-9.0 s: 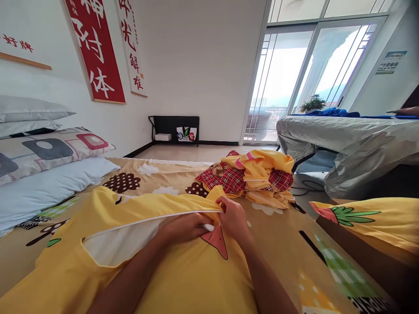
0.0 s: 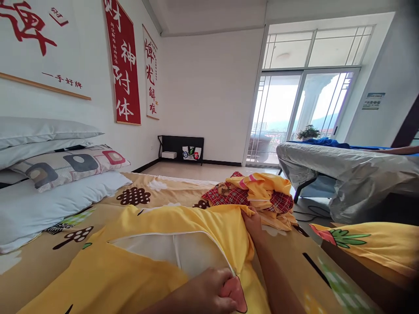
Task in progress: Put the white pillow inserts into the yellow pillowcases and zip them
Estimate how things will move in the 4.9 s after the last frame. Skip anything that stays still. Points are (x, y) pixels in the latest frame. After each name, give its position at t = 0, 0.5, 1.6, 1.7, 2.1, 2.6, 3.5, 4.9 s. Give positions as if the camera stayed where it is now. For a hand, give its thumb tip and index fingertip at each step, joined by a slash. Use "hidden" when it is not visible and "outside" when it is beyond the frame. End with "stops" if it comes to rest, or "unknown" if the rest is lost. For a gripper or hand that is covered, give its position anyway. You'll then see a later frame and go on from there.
yellow pillowcase with zipper: (157, 262) (153, 278) (179, 245) (178, 246) (178, 251) (190, 258) (189, 258) (193, 259)
white pillow insert: (170, 251) (168, 266) (169, 272) (168, 276) (166, 277) (164, 308) (156, 311) (166, 284)
left hand: (235, 311)/(237, 301) outside (159, 190)/(157, 197) (149, 180)/(149, 186) (164, 190)/(166, 190) (230, 192)/(226, 197) (228, 159)/(225, 165) (215, 158)/(205, 168)
right hand: (239, 207)/(243, 209) (231, 190)/(235, 191) (248, 185)/(241, 181) (250, 193)/(242, 189) (239, 184)/(234, 186) (237, 184)/(232, 172) (225, 161)/(228, 163) (241, 226)/(252, 217)

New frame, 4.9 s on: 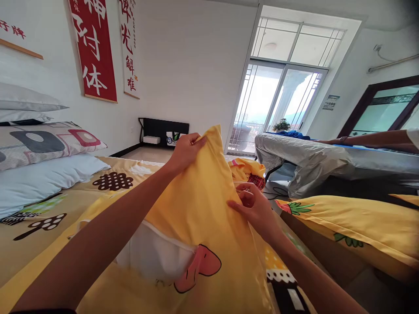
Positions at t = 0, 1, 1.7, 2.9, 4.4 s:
white pillow insert: (157, 255) (161, 252) (161, 256) (168, 251) (168, 253)
left hand: (206, 138)/(196, 148) (209, 145)/(199, 154) (213, 149)/(201, 157) (217, 159)/(205, 168) (225, 167)/(212, 174)
right hand: (227, 201)/(236, 193) (224, 209)/(230, 209) (231, 208)/(224, 197) (235, 201)/(232, 198) (233, 192)/(235, 192)

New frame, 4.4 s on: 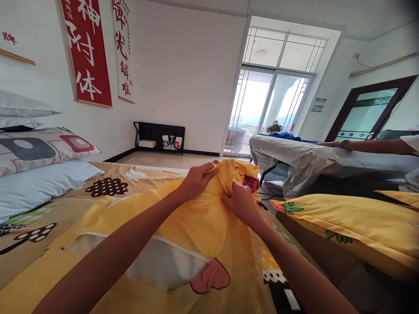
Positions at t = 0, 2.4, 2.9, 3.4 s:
yellow pillowcase with zipper: (174, 237) (159, 251) (148, 248) (150, 251)
white pillow insert: (164, 260) (158, 224) (138, 215) (144, 218)
left hand: (219, 170)/(207, 178) (121, 219)/(121, 224) (99, 203)/(102, 204) (112, 211)/(113, 210)
right hand: (228, 195)/(230, 194) (229, 220)/(224, 217) (207, 224)/(207, 223) (215, 237)/(210, 239)

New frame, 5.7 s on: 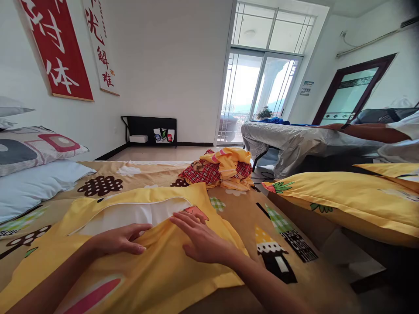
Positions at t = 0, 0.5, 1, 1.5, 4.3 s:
yellow pillowcase with zipper: (141, 249) (133, 253) (132, 253) (130, 254) (136, 251)
white pillow insert: (134, 216) (134, 216) (144, 244) (142, 249) hidden
left hand: (144, 250)/(155, 229) (169, 309)/outside (216, 273)/(220, 270) (232, 273)/(234, 273) unknown
right hand: (188, 242)/(171, 219) (205, 284)/(207, 286) (236, 301)/(239, 302) (242, 306)/(245, 306) (257, 300)/(261, 313)

